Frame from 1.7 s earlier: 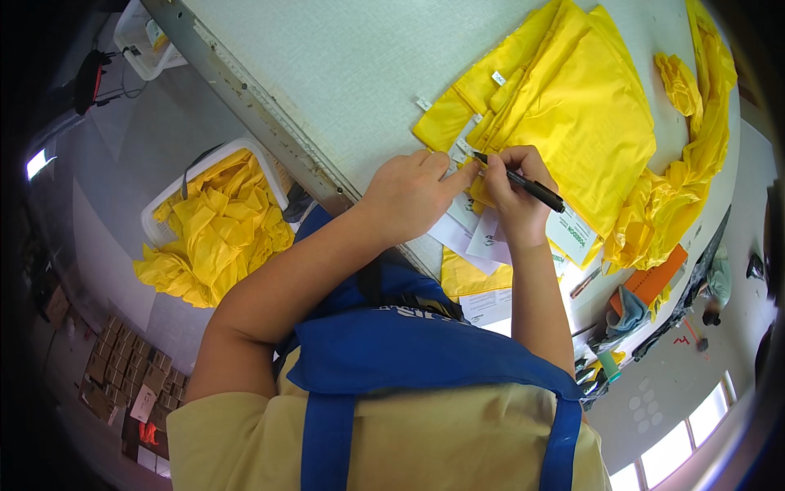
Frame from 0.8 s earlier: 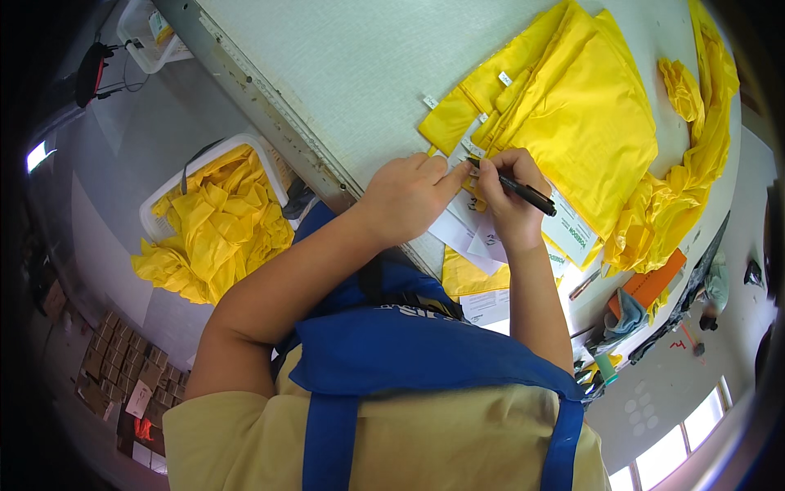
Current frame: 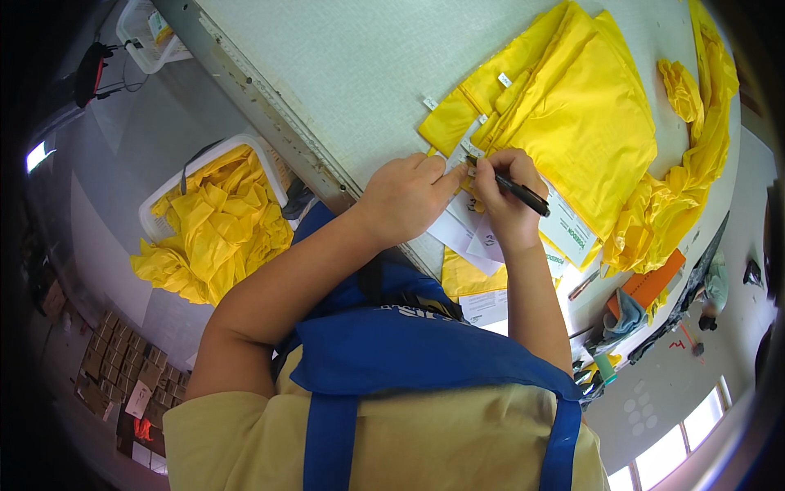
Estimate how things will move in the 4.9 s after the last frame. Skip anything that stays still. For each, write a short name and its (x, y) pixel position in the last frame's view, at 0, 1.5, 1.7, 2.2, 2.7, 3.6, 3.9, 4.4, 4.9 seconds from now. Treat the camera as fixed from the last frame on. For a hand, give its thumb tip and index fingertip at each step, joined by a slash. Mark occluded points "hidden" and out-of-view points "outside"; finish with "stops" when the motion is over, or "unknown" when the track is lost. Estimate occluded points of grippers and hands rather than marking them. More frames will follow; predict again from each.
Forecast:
black marker pen: (509, 185) (513, 207) (515, 206) (549, 218) (517, 221) (512, 216) (512, 218) (521, 216) (556, 225)
stack of yellow fabric bags with white labels: (562, 128) (562, 128) (562, 128) (571, 130) (570, 132) (570, 132) (570, 132) (574, 134) (578, 134)
left hand: (441, 192)/(465, 172) (447, 203)/(472, 186) (443, 204)/(469, 188) (458, 221)/(484, 205) (445, 219)/(470, 200) (438, 217)/(465, 194) (438, 217)/(464, 195) (447, 221)/(470, 202) (452, 225)/(473, 203)
right hand: (480, 165)/(492, 170) (484, 184)/(497, 191) (486, 186)/(499, 190) (534, 195)/(539, 178) (488, 201)/(499, 204) (484, 199)/(495, 202) (487, 197)/(496, 200) (498, 208)/(513, 188) (540, 210)/(555, 192)

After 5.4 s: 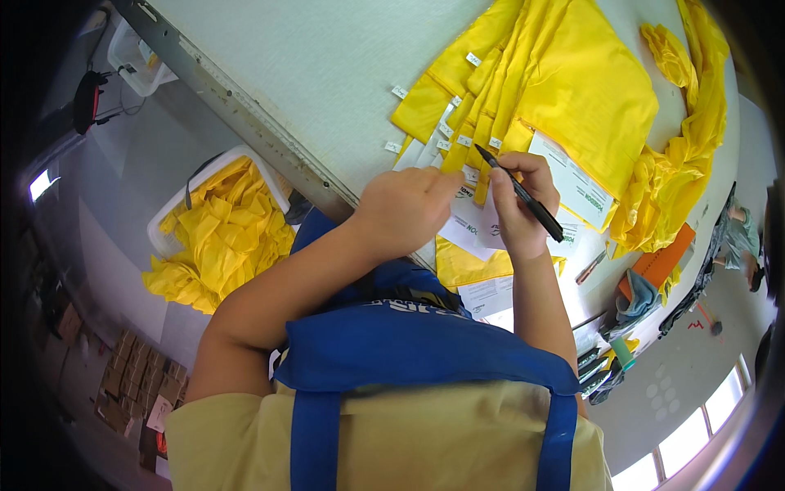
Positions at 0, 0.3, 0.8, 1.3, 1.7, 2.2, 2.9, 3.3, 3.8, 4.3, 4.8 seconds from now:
black marker pen: (520, 193) (487, 184) (510, 171) (489, 183) (490, 183) (490, 180) (488, 177) (500, 182) (543, 261) (539, 295) hidden
black pen cap: hidden hidden hidden hidden hidden hidden hidden hidden (444, 193) (481, 251) hidden
left hand: (441, 199)/(459, 174) (430, 202)/(439, 171) (428, 204)/(440, 178) (416, 192)/(434, 165) (417, 191)/(430, 165) (414, 193)/(432, 164) (413, 194)/(433, 162) (409, 195)/(431, 164) (433, 185)/(430, 161) (469, 237)/(462, 239) (463, 200)/(471, 175)
right hand: (490, 175)/(499, 163) (466, 179)/(468, 157) (482, 170)/(501, 138) (456, 173)/(465, 170) (457, 172)/(466, 171) (457, 171)/(465, 169) (454, 168)/(462, 166) (467, 168)/(474, 162) (513, 239)/(521, 234) (498, 268)/(505, 268) (679, 276)/(673, 279)

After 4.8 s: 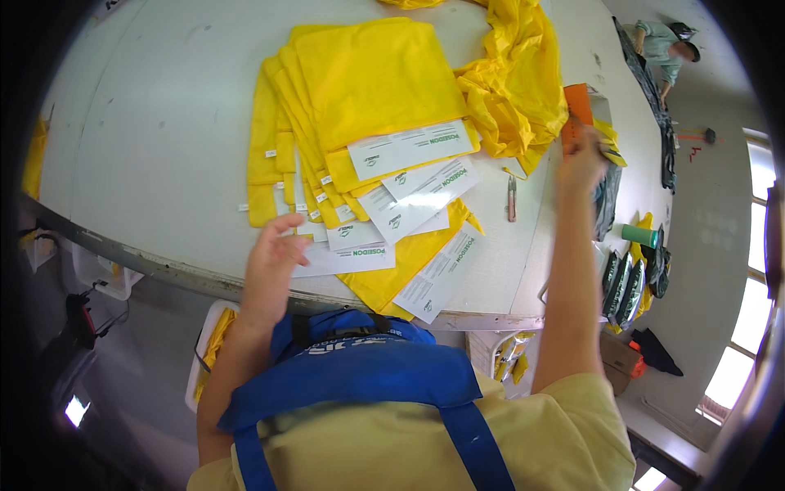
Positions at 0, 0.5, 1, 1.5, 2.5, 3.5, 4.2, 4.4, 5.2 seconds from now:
stack of yellow fabric bags with white labels: (362, 123) (362, 123) (360, 124) (373, 103) stops
yellow fabric bag with white label: (411, 264) (411, 264) (411, 264) (408, 256) (457, 294) (331, 169) (320, 172) (318, 172) (298, 167)
left hand: (300, 242)/(303, 223) (281, 198)/(274, 185) (318, 164)/(301, 159) (308, 269)/(295, 250) (399, 382)/(416, 352) (285, 248)/(282, 231) (288, 247)/(285, 233) (287, 246)/(284, 234) (286, 245)/(279, 236)
right hand: (586, 129)/(583, 137) (487, 127)/(489, 128) (461, 151)/(474, 127) (471, 229)/(468, 225) (546, 300)/(540, 283) (582, 122)/(576, 124) (576, 116)/(572, 118) (574, 114)/(570, 116) (571, 111)/(567, 112)

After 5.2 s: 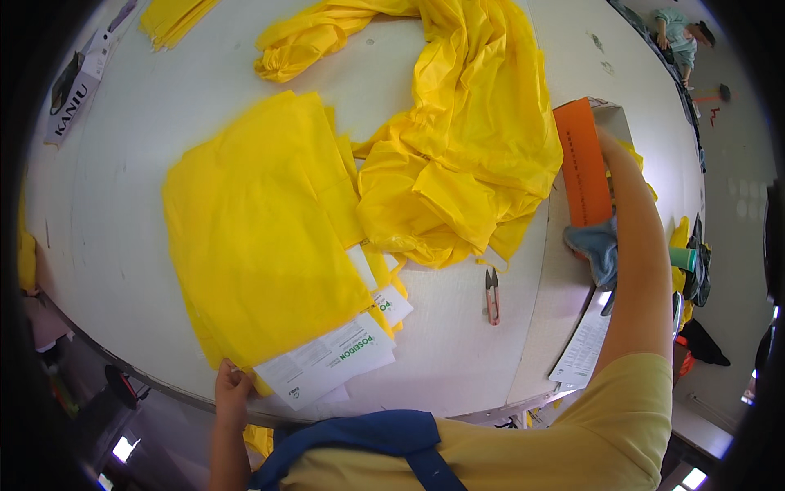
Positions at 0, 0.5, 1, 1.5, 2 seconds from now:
yellow fabric bag with white label: (264, 270) (259, 265) (250, 254) (240, 254) (228, 239)
left hand: (251, 373)/(243, 365) (251, 372)/(242, 362) (245, 366)/(237, 349) (242, 367)/(233, 355) (236, 366)/(228, 345)
right hand: (571, 129)/(567, 130) (584, 184)/(571, 183) (551, 229)/(552, 221) (570, 263)/(577, 256) (584, 273)/(574, 280)

